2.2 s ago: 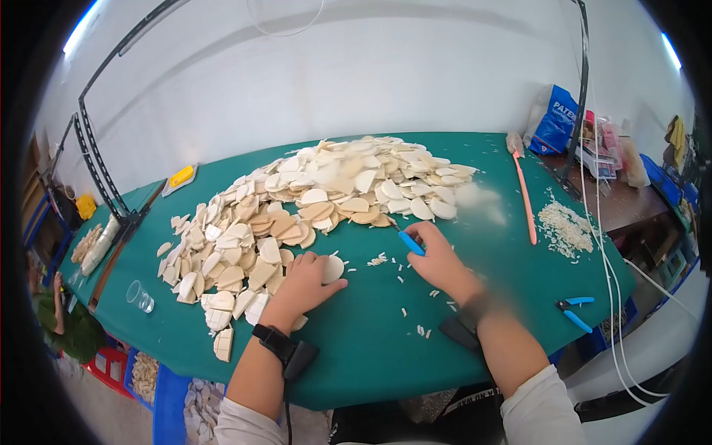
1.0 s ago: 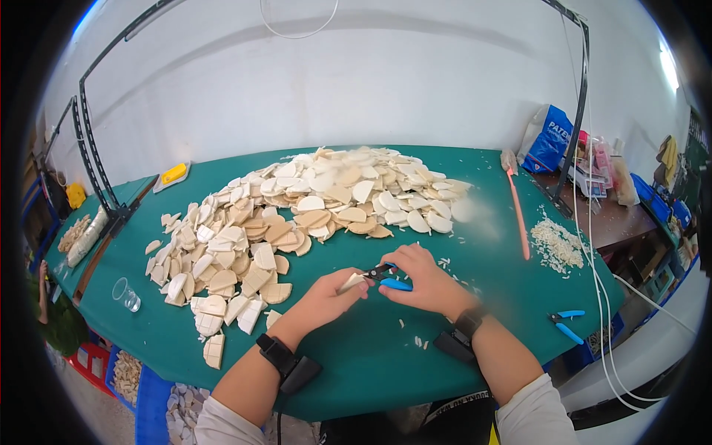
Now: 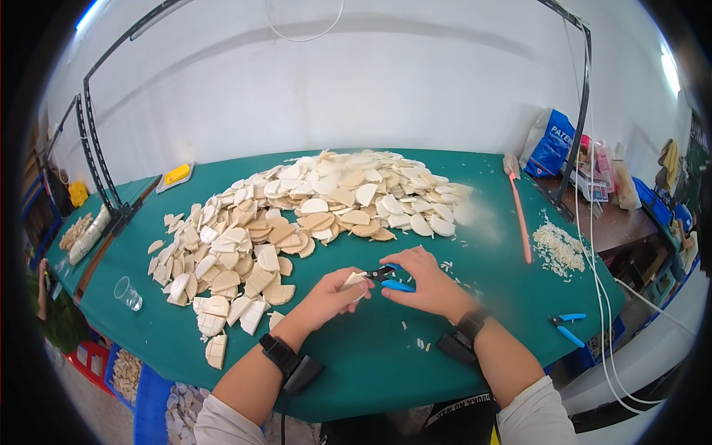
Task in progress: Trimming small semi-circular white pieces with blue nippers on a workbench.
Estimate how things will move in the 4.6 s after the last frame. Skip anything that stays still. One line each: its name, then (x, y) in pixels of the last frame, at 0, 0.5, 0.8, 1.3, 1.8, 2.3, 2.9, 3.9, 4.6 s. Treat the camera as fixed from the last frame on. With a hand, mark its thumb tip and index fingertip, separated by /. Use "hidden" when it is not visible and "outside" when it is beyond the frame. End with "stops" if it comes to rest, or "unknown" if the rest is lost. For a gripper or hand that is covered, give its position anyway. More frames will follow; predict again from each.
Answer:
left hand: (366, 285)/(371, 286) (369, 290)/(373, 291) (372, 289)/(376, 290) (373, 291)/(376, 292) (371, 289)/(376, 291) (369, 287)/(377, 279) (367, 287)/(379, 278) (364, 305)/(366, 284) (362, 302)/(360, 284)
right hand: (388, 296)/(385, 264) (390, 298)/(385, 270) (390, 297)/(385, 271) (393, 293)/(393, 277) (394, 288)/(392, 276) (392, 292)/(392, 273) (398, 298)/(388, 274) (395, 302)/(383, 280) (395, 302)/(383, 280)

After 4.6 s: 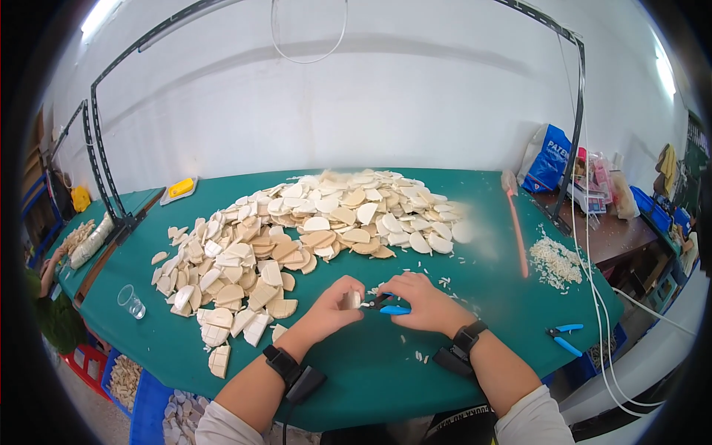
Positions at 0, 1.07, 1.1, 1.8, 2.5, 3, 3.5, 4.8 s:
blue-handled nippers: (388, 305) (396, 292) (398, 290) (407, 277) (404, 277) (401, 279) (400, 279) (386, 292)
semi-circular white piece: (352, 300) (351, 298) (351, 298) (323, 277) (351, 336) stops
semi-circular white piece: (280, 334) (280, 334) (280, 334) (280, 334) (280, 334) (313, 327) (332, 305) (383, 286)
left hand: (363, 316)/(361, 299) (365, 314)/(362, 297) (364, 314)/(361, 297) (324, 263)/(336, 269) (308, 331)/(299, 313) (299, 353)/(296, 336) (303, 303)/(303, 294) (360, 292)/(361, 289)
right hand: (394, 316)/(382, 295) (397, 303)/(393, 283) (398, 301)/(395, 281) (401, 286)/(405, 267) (401, 286)/(405, 267) (398, 289)/(403, 269) (395, 289)/(400, 271) (380, 303)/(385, 281)

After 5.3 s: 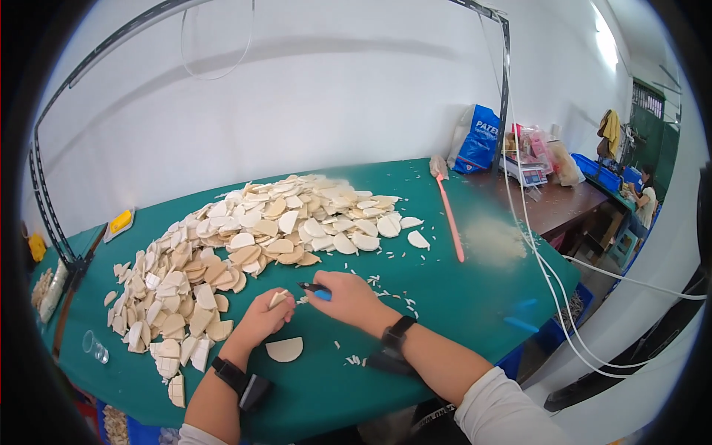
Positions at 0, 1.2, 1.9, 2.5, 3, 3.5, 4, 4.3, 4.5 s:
blue-handled nippers: (318, 291) (324, 301) stops
semi-circular white piece: (278, 299) (292, 304) stops
left hand: (291, 300)/(292, 306) (313, 307)/(309, 314) (314, 313)/(310, 320) (316, 312)/(315, 317) (316, 312)/(316, 318) (317, 311)/(316, 319) (316, 311)/(314, 320) (315, 310)/(312, 318) (314, 310)/(314, 309)
right hand: (310, 296)/(319, 290) (325, 310)/(328, 293) stops

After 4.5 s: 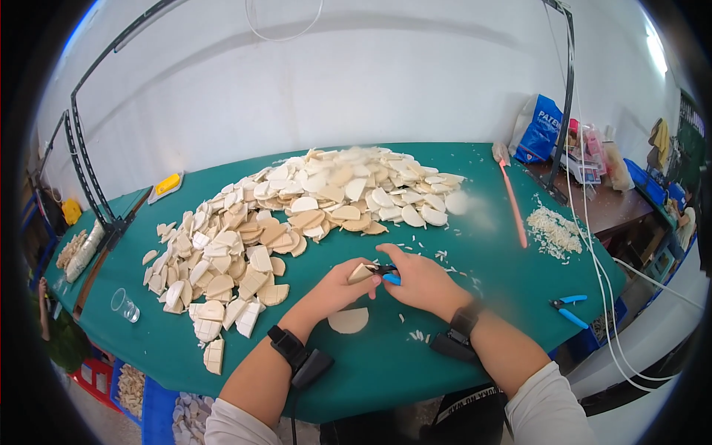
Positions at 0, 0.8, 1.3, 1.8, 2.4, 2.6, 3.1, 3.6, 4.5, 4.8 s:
right hand: (388, 281)/(382, 252) (390, 280)/(384, 261) (388, 283)/(387, 264) (390, 282)/(389, 267) (389, 283)/(388, 267) (392, 283)/(389, 271) (394, 280)/(393, 269) (391, 282)/(389, 269) (389, 283)/(386, 269) (388, 286)/(385, 274)

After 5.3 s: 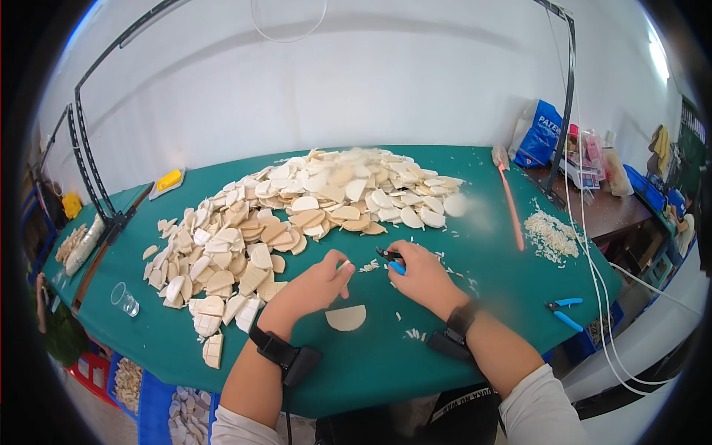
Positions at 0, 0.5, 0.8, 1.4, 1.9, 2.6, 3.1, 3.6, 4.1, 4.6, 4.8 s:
blue-handled nippers: (393, 261) (393, 262) (393, 262) (395, 263) (392, 264) (394, 263) (424, 244) (436, 245) (429, 247) stops
semi-circular white piece: (346, 318) (346, 318) (346, 318) (346, 318) (349, 317) (354, 315) (338, 249) (367, 304) stops
semi-circular white piece: (343, 266) (344, 293) (346, 309) (345, 310) (350, 314) (355, 312) (342, 252) (367, 301) stops
semi-circular cream piece: (271, 289) (271, 289) (271, 289) (271, 289) (271, 289) (271, 289) (271, 289) (271, 289) (277, 287) (276, 272) (296, 242)
left hand: (356, 269)/(347, 270) (354, 287)/(348, 290) (356, 305)/(353, 302) (347, 325)/(347, 304) (353, 328)/(353, 307) (354, 330)/(365, 295) (329, 258)/(353, 226) (369, 318)/(368, 264) (283, 305)/(279, 283) (278, 276)/(278, 268) (293, 255)/(298, 236)
right hand: (392, 270)/(393, 255) (392, 271)/(395, 257) (391, 270)/(394, 258) (391, 271)/(394, 258) (391, 272)/(394, 258) (390, 271)/(393, 256) (408, 242)/(417, 220) (418, 239)/(424, 224) (414, 240)/(417, 232) stops

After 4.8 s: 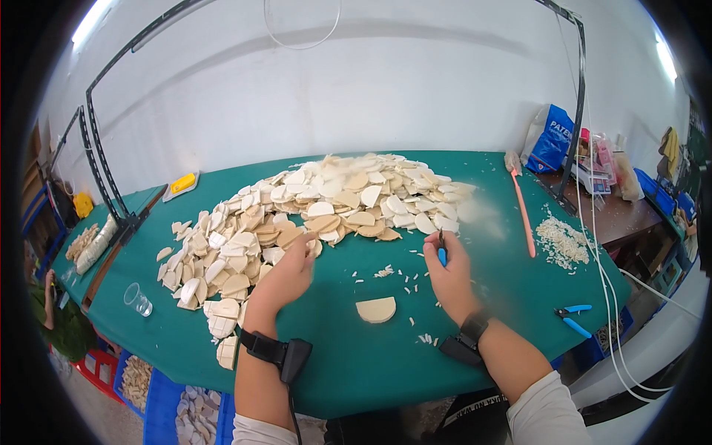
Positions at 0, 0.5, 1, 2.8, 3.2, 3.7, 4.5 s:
blue-handled nippers: (442, 251) (405, 273) (407, 269) stops
semi-circular cream piece: (311, 248) (345, 262) (370, 266) (376, 270) stops
left hand: (308, 260)/(312, 242) (343, 263)/(344, 252) (364, 262)/(363, 256) (378, 270)/(380, 261) stops
right hand: (425, 247)/(428, 243) (394, 277)/(396, 259) (396, 276)/(406, 237) (399, 277)/(408, 273) (403, 276)/(413, 279) stops

